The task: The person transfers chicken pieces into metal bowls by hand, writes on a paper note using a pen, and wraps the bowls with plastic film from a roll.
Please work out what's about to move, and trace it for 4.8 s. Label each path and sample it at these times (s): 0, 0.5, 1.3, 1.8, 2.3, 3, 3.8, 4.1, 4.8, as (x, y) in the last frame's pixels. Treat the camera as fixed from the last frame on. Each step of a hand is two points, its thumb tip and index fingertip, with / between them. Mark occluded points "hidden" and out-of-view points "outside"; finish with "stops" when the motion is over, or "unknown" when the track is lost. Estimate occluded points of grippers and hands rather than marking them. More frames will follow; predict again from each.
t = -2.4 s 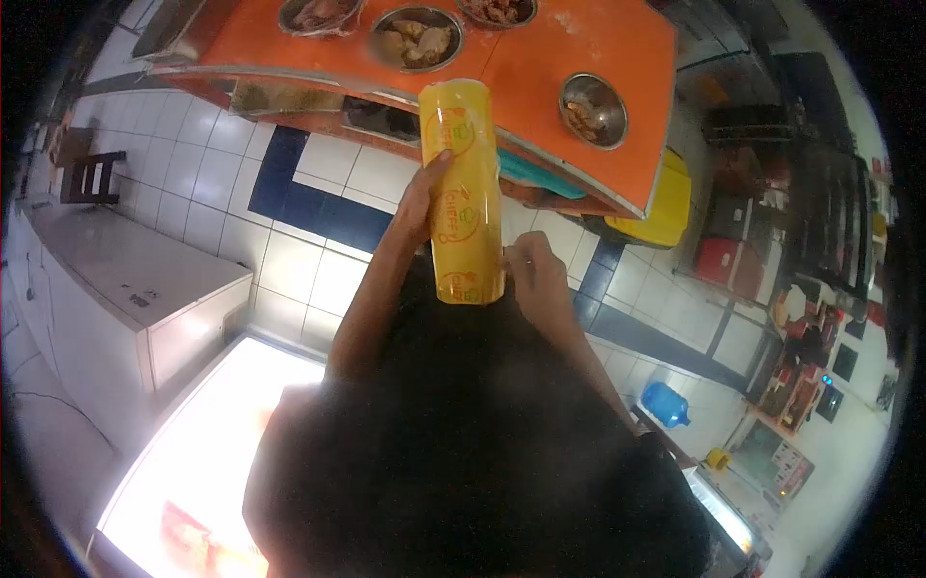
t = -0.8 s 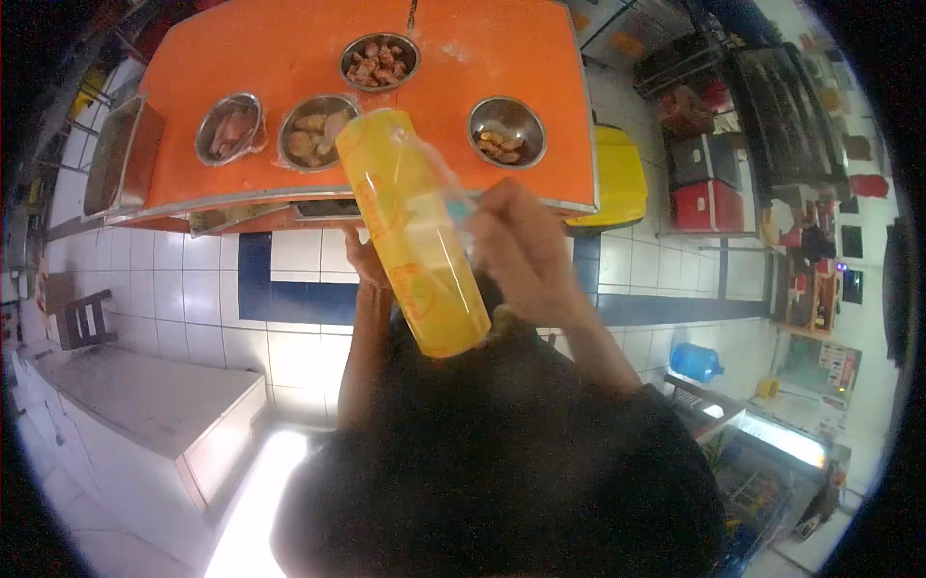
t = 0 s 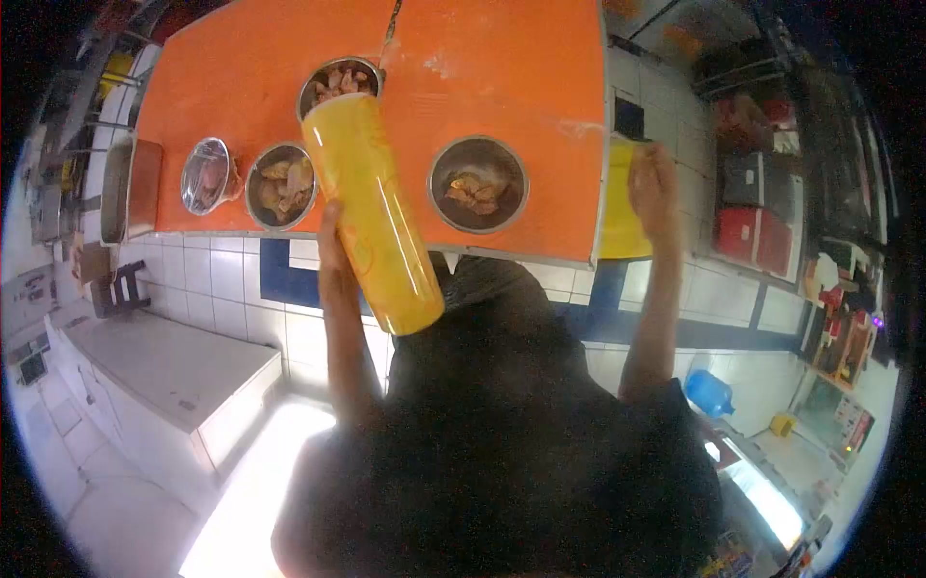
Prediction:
yellow plastic film roll: (372, 214) (401, 190) (400, 191) (424, 189) (420, 190) (419, 185) (308, 194) (261, 171) (478, 41)
metal bowl with a few chicken pieces: (477, 185) (477, 185) (502, 183) (543, 189) stops
left hand: (330, 204)/(368, 184) (407, 162)/(401, 167) (420, 166)/(399, 158) (438, 164)/(383, 154) (442, 140)/(390, 133) (439, 120)/(386, 107) (252, 181)/(241, 174) (201, 155)/(164, 171) (511, 38)/outside
right hand: (641, 157)/(634, 161) (575, 195)/(579, 195) (541, 165)/(548, 172) (581, 176)/(588, 176) (463, 114)/(469, 110) (464, 136)/(469, 136) (505, 135)/(516, 140) (532, 135)/(539, 143) (565, 176)/(569, 179)

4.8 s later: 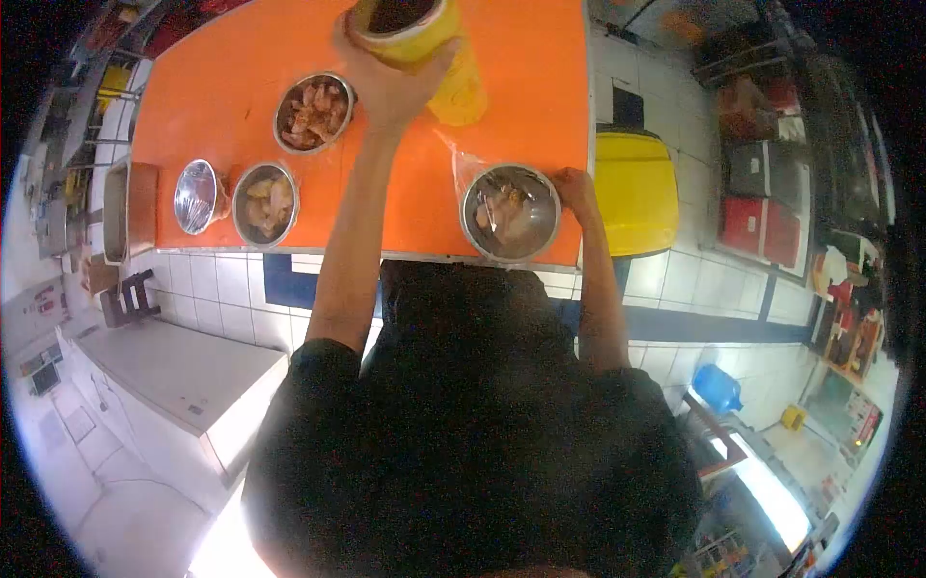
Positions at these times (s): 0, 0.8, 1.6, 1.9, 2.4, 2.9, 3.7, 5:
yellow plastic film roll: (427, 51) (457, 59) (457, 59) (457, 59) (457, 59) (457, 59) (457, 59) (465, 46)
metal bowl with a few chicken pieces: (511, 212) (511, 212) (516, 215) (513, 215) (490, 233) (482, 229) (228, 154) (267, 119)
metal bowl full of reddish chicken pieces: (313, 113) (313, 113) (313, 113) (313, 113) (313, 113) (313, 113) (315, 110) (409, 182)
left hand: (450, 46)/(359, 6) (481, 136)/(459, 133) (468, 192)/(465, 201) (464, 202)/(460, 205) (459, 193)/(453, 192) (435, 214)/(447, 204) (197, 180)/(211, 172) (476, 71)/(458, 34)
right hand: (548, 177)/(552, 179) (583, 193)/(582, 190) (563, 206)/(563, 206) (540, 157)/(541, 153) (511, 191)/(512, 197) (523, 205)/(512, 201) (358, 109)/(359, 115) (502, 104)/(506, 90)

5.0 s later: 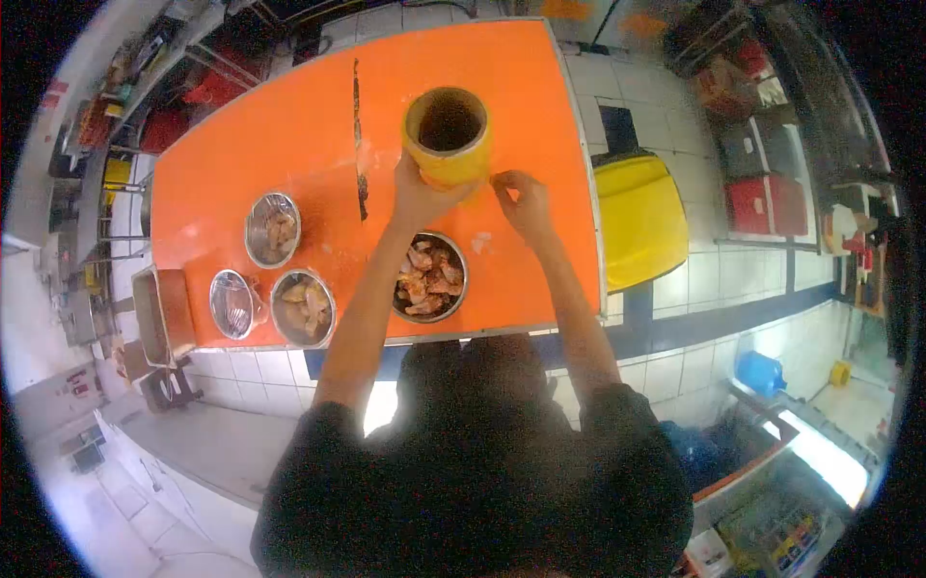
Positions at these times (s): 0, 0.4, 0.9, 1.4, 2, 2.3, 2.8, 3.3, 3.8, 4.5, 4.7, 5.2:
yellow plastic film roll: (447, 144) (384, 178) (330, 478) (419, 562) (426, 534) (429, 529) (427, 511) (419, 501) (414, 488) (417, 485) (417, 487) (414, 505)
left hand: (464, 173)/(438, 137) (384, 168)/(358, 155) (320, 484)/(298, 480) outside/(400, 572) (412, 535)/(404, 520) (417, 527)/(409, 509) (403, 517)/(401, 496) (388, 509)/(392, 487) (381, 497)/(386, 478) (382, 496)/(389, 475) (384, 494)/(389, 475) (384, 515)/(387, 489)
right hand: (495, 188)/(495, 173) (470, 197)/(472, 195) (340, 490)/(346, 485) (387, 569)/(388, 563) (397, 565)/(394, 564) (416, 570)/(406, 567) (429, 538)/(424, 533) (432, 521)/(428, 517) (412, 505)/(408, 496) (438, 499)/(436, 493) (442, 506)/(439, 497) (427, 533)/(430, 528)

